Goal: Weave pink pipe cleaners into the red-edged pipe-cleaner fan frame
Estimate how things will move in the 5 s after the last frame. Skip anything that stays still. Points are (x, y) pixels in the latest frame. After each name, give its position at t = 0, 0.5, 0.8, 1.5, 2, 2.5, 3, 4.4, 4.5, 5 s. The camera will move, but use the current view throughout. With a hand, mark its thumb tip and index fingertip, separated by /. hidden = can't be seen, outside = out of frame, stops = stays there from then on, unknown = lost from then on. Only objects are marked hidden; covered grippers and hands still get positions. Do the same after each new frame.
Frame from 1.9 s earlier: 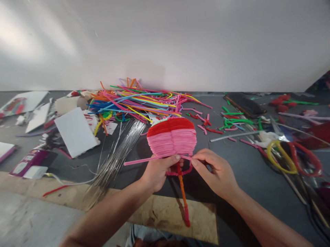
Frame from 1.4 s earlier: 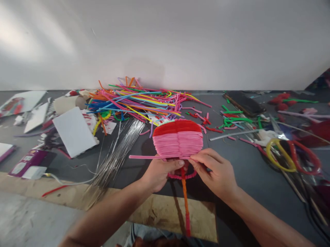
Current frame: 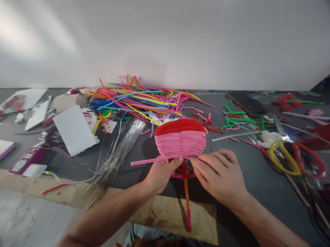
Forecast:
pink and red pipe-cleaner fan: (181, 144) (183, 145) (182, 145) (184, 147) (184, 147) (182, 146) (193, 137) (189, 150) stops
pink pipe cleaner: (161, 159) (162, 161) (162, 160) (165, 158) (164, 158) (163, 156) (173, 145) (179, 169) stops
left hand: (184, 157)/(185, 157) (185, 159)/(185, 157) (186, 159)/(186, 154) (188, 160)/(188, 163) (185, 158)/(186, 164) (183, 154)/(183, 163) (183, 160)/(186, 162) (176, 161)/(172, 164) (175, 160)/(173, 164) (173, 156)/(173, 162)
right hand: (196, 163)/(192, 162) (194, 165)/(190, 163) (193, 166)/(187, 163) (191, 162)/(189, 161) (194, 157)/(193, 165) (197, 154)/(189, 152) (203, 158)/(200, 158) (201, 153)/(204, 165) (200, 153)/(202, 165) (201, 151)/(202, 161)

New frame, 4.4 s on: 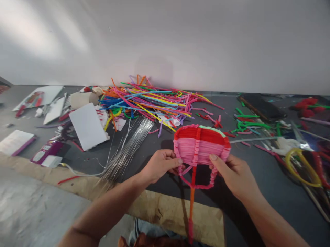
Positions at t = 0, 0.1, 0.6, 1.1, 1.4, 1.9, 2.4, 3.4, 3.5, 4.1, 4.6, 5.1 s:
pink and red pipe-cleaner fan: (198, 152) (197, 152) (197, 151) (194, 146) (196, 150) (196, 149) (198, 149) (187, 143) (188, 143) (192, 146) (198, 149) (215, 143)
pink pipe cleaner: (187, 169) (187, 170) (187, 169) (188, 166) (189, 170) (189, 169) (189, 168) (196, 151) (198, 152) (216, 146) (189, 164) (183, 151)
left hand: (185, 161)/(180, 164) (184, 161)/(181, 164) (182, 156)/(181, 162) (184, 156)/(182, 160) (186, 160)/(184, 165) (186, 158)/(182, 164) (182, 157)/(179, 160) (177, 150)/(177, 153) (179, 151)/(179, 154) (185, 157)/(186, 158) (181, 152)/(180, 154) (196, 169)/(200, 145)
right hand: (210, 156)/(213, 168) (209, 155)/(211, 167) (210, 153)/(210, 163) (197, 166)/(199, 160) (195, 164)/(194, 164) (197, 161)/(197, 162) (198, 163)/(205, 176) (228, 148)/(227, 143) (223, 151)/(224, 146) (198, 161)/(200, 162) (217, 155)/(210, 155) (239, 162)/(227, 154)

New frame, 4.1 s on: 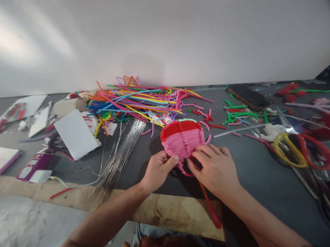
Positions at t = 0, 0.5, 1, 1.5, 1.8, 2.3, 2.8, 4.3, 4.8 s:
pink and red pipe-cleaner fan: (185, 143) (190, 146) (205, 138) (192, 136) (192, 140) (194, 143) (194, 141) (188, 139) (188, 139)
pink pipe cleaner: (207, 141) (182, 163) (175, 150) (168, 137) (168, 147) (172, 153) (184, 164) (165, 148) (163, 149)
left hand: (178, 156)/(180, 156) (174, 150)/(173, 153) (190, 166)/(192, 141) (187, 157)/(191, 150) (189, 157)/(191, 155) (198, 166)/(198, 154) (199, 164)/(195, 159) (187, 154)/(187, 156) (189, 153)/(189, 154)
right hand: (192, 158)/(194, 159) (209, 150)/(203, 150) (229, 155)/(217, 148) (211, 149)/(205, 149) (203, 153)/(201, 156) (198, 157)/(197, 163) (199, 157)/(200, 164) (199, 165)/(194, 163) (198, 156)/(190, 156)

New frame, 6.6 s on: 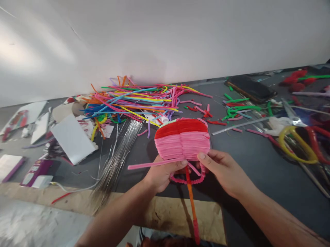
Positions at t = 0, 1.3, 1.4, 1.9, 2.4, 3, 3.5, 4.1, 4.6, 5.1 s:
pink and red pipe-cleaner fan: (183, 145) (183, 144) (183, 144) (184, 145) (184, 145) (183, 146) (183, 145) (182, 145) (186, 151) (181, 147)
pink pipe cleaner: (160, 163) (162, 165) (162, 165) (163, 163) (165, 162) (168, 163) (171, 162) (167, 161) (173, 165) (166, 161)
left hand: (188, 162)/(188, 154) (189, 161)/(192, 156) (189, 162)/(191, 154) (189, 162)/(190, 153) (189, 162)/(188, 152) (188, 163)/(190, 155) (188, 162)/(188, 153) (188, 163)/(189, 155) (190, 170)/(191, 165) (186, 163)/(187, 159)
right hand: (199, 154)/(202, 169) (195, 154)/(196, 163) (196, 153)/(195, 162) (198, 151)/(195, 153) (199, 150)/(198, 155) (195, 153)/(194, 153) (195, 153)/(195, 156) (202, 145)/(194, 145) (210, 141)/(202, 137) (215, 137)/(209, 132)

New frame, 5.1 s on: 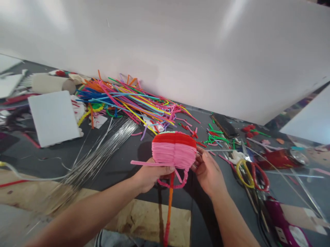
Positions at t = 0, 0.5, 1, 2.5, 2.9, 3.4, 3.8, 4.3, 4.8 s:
pink and red pipe-cleaner fan: (174, 155) (175, 155) (176, 155) (174, 152) (176, 154) (177, 153) (176, 149) (177, 148) (176, 153)
pink pipe cleaner: (157, 165) (157, 164) (158, 165) (155, 162) (156, 165) (159, 162) (155, 158) (155, 158) (157, 163)
left hand: (177, 169)/(176, 166) (176, 168)/(178, 162) (177, 170)/(179, 162) (176, 166)/(178, 163) (177, 169)/(178, 161) (177, 166)/(178, 162) (178, 164)/(175, 158) (178, 165)/(175, 156) (179, 167)/(179, 165)
right hand: (202, 153)/(197, 148) (184, 169)/(180, 167) (180, 167)/(179, 169) (187, 163)/(184, 171) (180, 168)/(178, 168) (181, 166)/(178, 165) (182, 163)/(182, 166) (181, 163)/(183, 167) (190, 161)/(186, 171)

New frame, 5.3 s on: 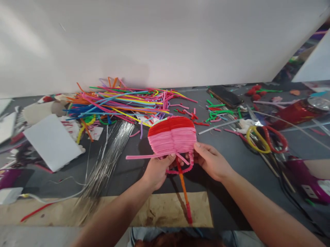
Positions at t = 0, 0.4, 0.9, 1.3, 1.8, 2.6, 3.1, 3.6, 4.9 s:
pink and red pipe-cleaner fan: (173, 141) (170, 140) (171, 140) (171, 140) (169, 139) (171, 140) (169, 140) (163, 138) (164, 137)
left hand: (177, 153)/(179, 156) (175, 151)/(177, 155) (175, 152)/(175, 149) (175, 152)/(175, 149) (174, 150)/(174, 150) (176, 151)/(175, 150) (179, 156)/(177, 149) (175, 152)/(172, 148) (176, 152)/(173, 152)
right hand: (194, 144)/(189, 155) (193, 151)/(191, 144) (185, 158)/(181, 155) (182, 159)/(177, 157) (182, 163)/(176, 155) (181, 161)/(178, 157) (184, 159)/(180, 154) (175, 171)/(176, 155) (184, 153)/(183, 157)

